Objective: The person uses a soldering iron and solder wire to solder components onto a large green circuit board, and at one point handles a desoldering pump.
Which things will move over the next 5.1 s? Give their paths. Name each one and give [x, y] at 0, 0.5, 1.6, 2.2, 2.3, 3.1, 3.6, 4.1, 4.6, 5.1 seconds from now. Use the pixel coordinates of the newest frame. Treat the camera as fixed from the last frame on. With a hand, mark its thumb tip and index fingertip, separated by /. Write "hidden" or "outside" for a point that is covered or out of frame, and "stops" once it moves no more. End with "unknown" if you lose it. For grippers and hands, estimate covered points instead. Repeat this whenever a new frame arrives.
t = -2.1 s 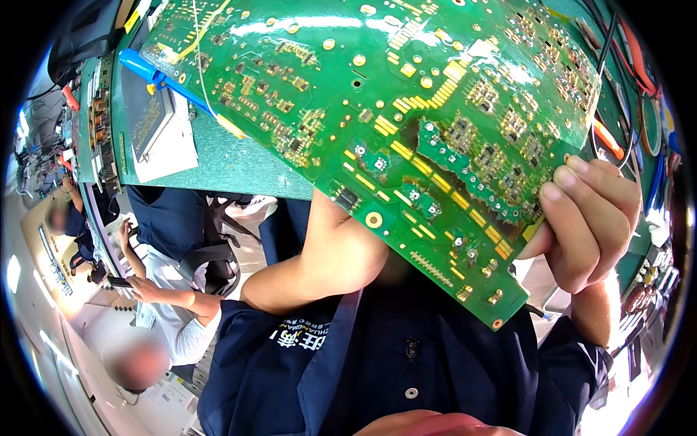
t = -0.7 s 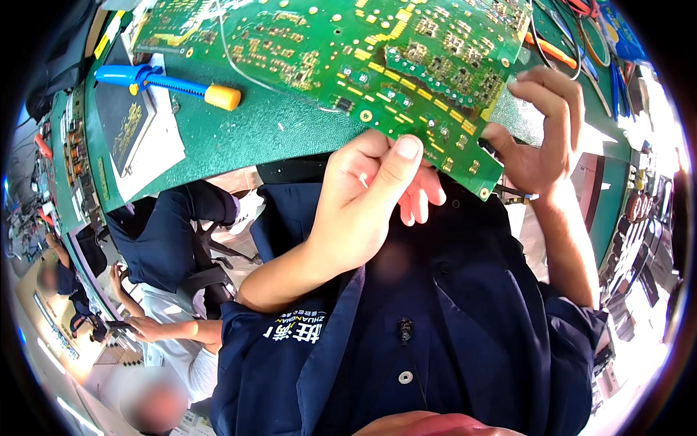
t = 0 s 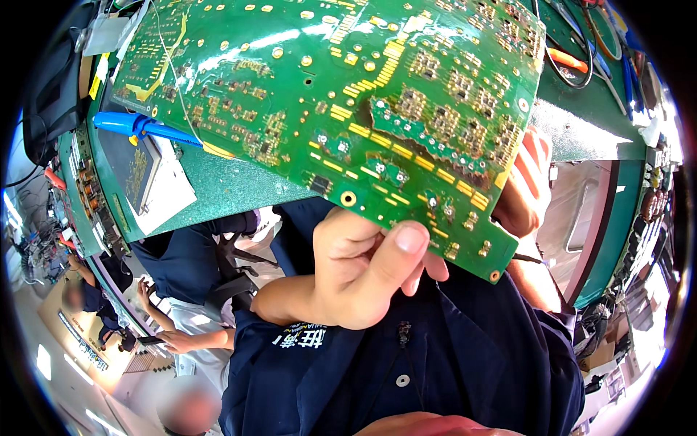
large green circuit board: [332, 82] [347, 91] [345, 91] [340, 81] [342, 80] [343, 83] [346, 85] stops
left hand: [403, 224]/[441, 225] [417, 249]/[449, 226] [420, 253]/[448, 223] [418, 263]/[445, 225] [418, 263]/[445, 226] [431, 245]/[461, 236] [424, 243]/[454, 225] [418, 242]/[446, 230] [418, 246]/[442, 219] [418, 245]/[442, 218]

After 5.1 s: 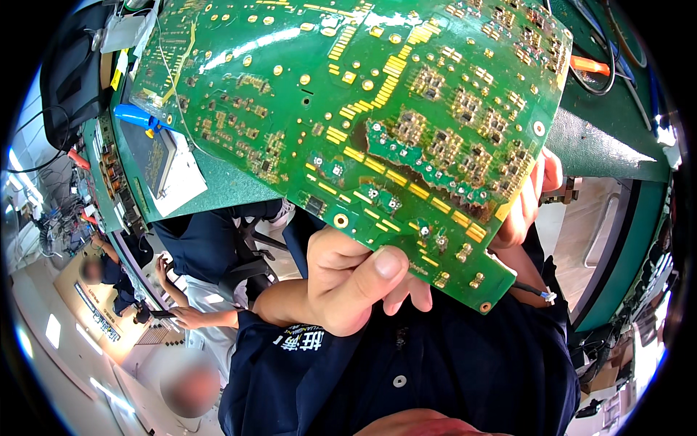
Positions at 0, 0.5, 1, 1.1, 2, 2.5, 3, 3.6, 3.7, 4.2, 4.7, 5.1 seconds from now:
left hand: [383, 257]/[426, 228] [385, 258]/[431, 233] [386, 248]/[436, 237] [386, 249]/[435, 237] [383, 249]/[432, 238] [387, 252]/[433, 243] [388, 255]/[435, 246] [391, 254]/[434, 247] [389, 255]/[432, 248] [390, 253]/[433, 247] [387, 253]/[434, 246] [390, 255]/[431, 252]

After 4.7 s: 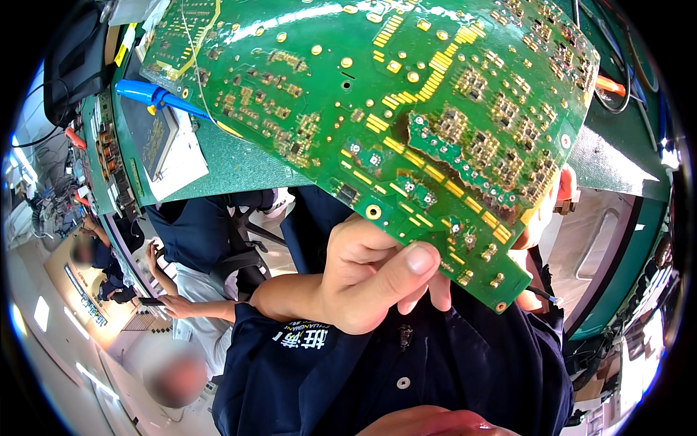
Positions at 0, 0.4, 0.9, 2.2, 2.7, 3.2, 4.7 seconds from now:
large green circuit board: [368, 82] [372, 80] [374, 80] [371, 81] [370, 80] [370, 80] [387, 45]
left hand: [417, 251]/[460, 247] [420, 254]/[456, 253] [419, 253]/[458, 252] [417, 252]/[453, 250] [418, 251]/[452, 256] [419, 254]/[449, 255] [425, 203]/[455, 226]
right hand: [478, 175]/[492, 163] [485, 175]/[496, 160] [480, 174]/[494, 162] [481, 177]/[493, 161] [482, 173]/[494, 158] [485, 176]/[494, 160] [623, 94]/[620, 61]

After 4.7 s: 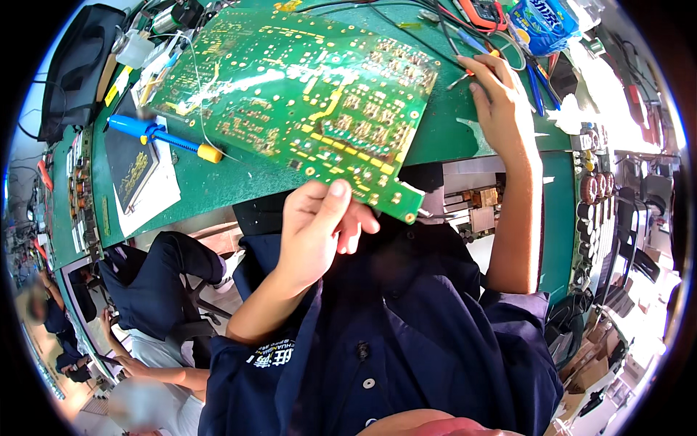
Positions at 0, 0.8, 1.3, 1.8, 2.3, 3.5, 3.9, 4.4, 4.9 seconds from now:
large green circuit board: [305, 93] [326, 83] [272, 83] [272, 83] [297, 71] [332, 67] [321, 79] stops
left hand: [335, 178]/[363, 199] [414, 159]/[429, 182] [247, 180]/[244, 164] [207, 149]/[187, 146] [203, 133]/[172, 119] [243, 141]/[203, 126] [221, 152]/[197, 132] [225, 174]/[190, 153] [287, 171]/[264, 150]
right hand: [479, 84]/[468, 61] [486, 77]/[479, 69] [489, 78]/[479, 57] [397, 30]/[392, 12] [460, 79]/[465, 66] [486, 52]/[481, 55] [467, 51]/[468, 61] outside outside

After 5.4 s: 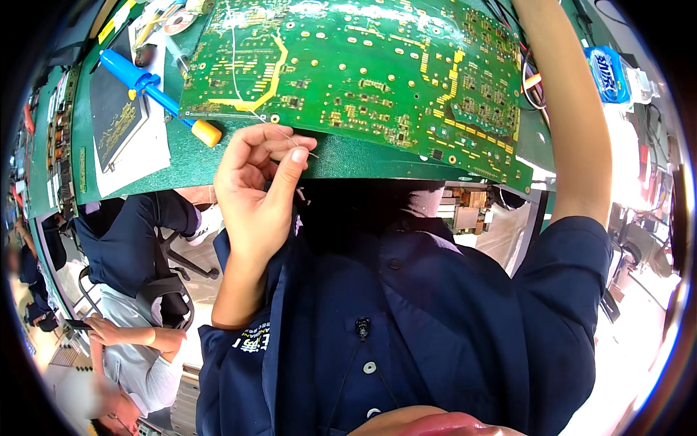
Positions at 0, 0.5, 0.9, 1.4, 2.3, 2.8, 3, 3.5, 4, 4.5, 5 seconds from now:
large green circuit board: [359, 65] [359, 65] [359, 65] [359, 65] [369, 54] [358, 52] [349, 53] [346, 38] [434, 86] stops
silver solder wire: [245, 107] [258, 118] [293, 103] [381, 49] [252, 81] [250, 97] [278, 95] [363, 68] [394, 55] [479, 72] [467, 46]
dark-handled soldering iron: hidden hidden [577, 86] [572, 89] [585, 55] [571, 73] [562, 62] [562, 71] [606, 130] [583, 106] [570, 91]
left hand: [303, 150]/[287, 131] [296, 151]/[288, 134] [326, 126]/[322, 98] [386, 67]/[390, 56] [283, 104]/[264, 65] [285, 127]/[276, 94] [310, 115]/[300, 96] [395, 102]/[383, 96] [408, 77]/[402, 58] [463, 50]/[452, 45] [477, 60]/[470, 61]

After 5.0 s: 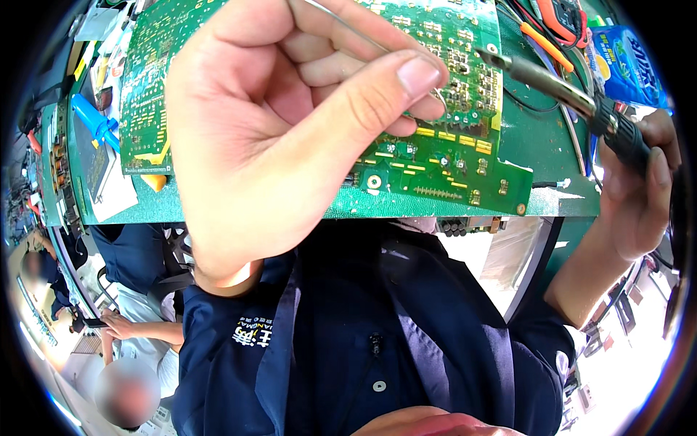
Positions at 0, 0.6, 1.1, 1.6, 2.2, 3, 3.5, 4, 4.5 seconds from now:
silver solder wire: [354, 29] [317, 42] [328, 40] [370, 38] [462, 99] [463, 102] stops
dark-handled soldering iron: [610, 122] [599, 164] [591, 159] [595, 151] [593, 139] [590, 128] [591, 128] [592, 124] [589, 130]
left hand: [390, 48]/[381, 53] [363, 75]/[353, 38] [367, 75]/[368, 48] [391, 64]/[387, 42] [424, 66]/[419, 45] [436, 72]/[427, 50] [436, 71]/[424, 45] [437, 70]/[423, 45] [440, 71]/[431, 48]
right hand: [659, 165]/[634, 114] [655, 170]/[637, 158] [647, 166]/[627, 155] [652, 148]/[632, 129] [643, 148]/[624, 113] [623, 156]/[626, 119] [622, 159]/[626, 124] [633, 153]/[633, 118] [638, 123]/[633, 98]

